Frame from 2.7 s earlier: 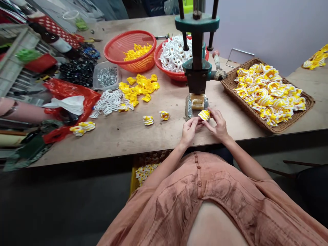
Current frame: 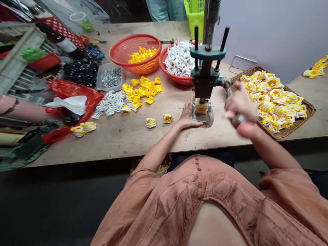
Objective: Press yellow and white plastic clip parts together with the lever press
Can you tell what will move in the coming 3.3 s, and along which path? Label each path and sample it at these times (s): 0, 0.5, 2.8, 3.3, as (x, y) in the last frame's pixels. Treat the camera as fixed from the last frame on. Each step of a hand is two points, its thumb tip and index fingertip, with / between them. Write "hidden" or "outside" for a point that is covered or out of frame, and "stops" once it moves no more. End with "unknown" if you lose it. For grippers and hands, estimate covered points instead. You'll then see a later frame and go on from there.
metal press lever with red tip: (235, 109) hidden (223, 71) (223, 71)
yellow and white plastic clip: (202, 108) (201, 105) hidden (169, 121)
yellow and white plastic clip: hidden hidden (232, 108) (208, 117)
left hand: (202, 125)/(193, 97) (201, 111)/(198, 103) (181, 122)/(181, 115) (202, 120)/(203, 114)

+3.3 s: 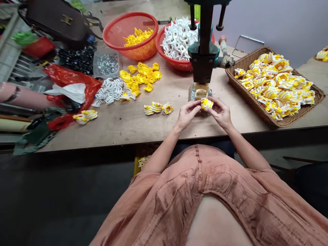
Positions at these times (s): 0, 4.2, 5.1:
yellow and white plastic clip: (207, 104) hidden (160, 115)
yellow and white plastic clip: hidden (243, 65) (202, 101)
left hand: (201, 107)/(202, 102) (179, 107)/(178, 99) (200, 105)/(200, 100)
right hand: (204, 111)/(207, 98) (239, 69)/(243, 61) (204, 107)/(204, 100)

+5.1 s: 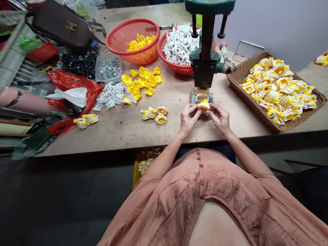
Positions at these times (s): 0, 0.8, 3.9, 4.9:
yellow and white plastic clip: (204, 105) (203, 97) (165, 104) (164, 103)
yellow and white plastic clip: hidden hidden (261, 63) (202, 99)
left hand: (202, 109)/(202, 104) (199, 99)/(200, 96) (178, 114)/(179, 114) (201, 104)/(198, 97)
right hand: (206, 111)/(206, 104) (206, 99)/(203, 97) (261, 62)/(261, 69) (206, 103)/(205, 100)

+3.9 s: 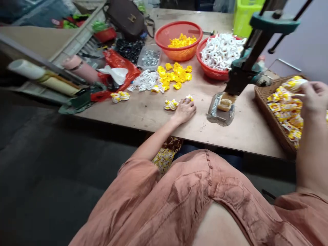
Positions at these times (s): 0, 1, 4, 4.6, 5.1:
yellow and white plastic clip: (295, 83) (225, 104) (198, 108) (191, 111) (186, 114)
left hand: (197, 112)/(198, 112) (223, 108)/(221, 101) (197, 112)/(199, 106) (195, 113)/(196, 108) (227, 118)/(228, 111)
right hand: (294, 83)/(292, 89) (228, 108)/(227, 105) (274, 90)/(281, 92) (271, 95)/(275, 93) (258, 103)/(258, 101)

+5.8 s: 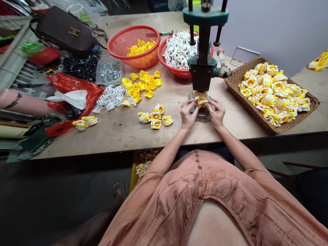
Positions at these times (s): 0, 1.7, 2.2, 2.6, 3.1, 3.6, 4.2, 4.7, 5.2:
bunch of yellow and white clips: (85, 122) hidden (88, 124) (69, 130) (106, 109) (134, 118) (114, 132) (106, 135) (94, 140)
right hand: (206, 103)/(205, 100) (206, 136)/(201, 132) (206, 138)/(201, 135) (206, 138)/(201, 135) (205, 132)/(202, 124) (140, 129)/(138, 114) (124, 132)/(120, 120) (110, 136)/(112, 128) (93, 144)/(96, 136)

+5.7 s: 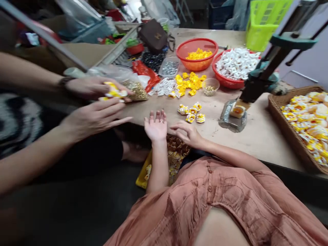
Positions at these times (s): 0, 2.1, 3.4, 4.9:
metal press lever with red tip: hidden (274, 113) (275, 76) (275, 76)
yellow and white plastic clip: (237, 111) (237, 111) (207, 119) (207, 120)
left hand: (147, 116)/(154, 112) (241, 127)/(226, 102) (204, 115)/(209, 112) (239, 114)/(236, 109)
right hand: (173, 132)/(168, 130) (252, 122)/(259, 127) unknown

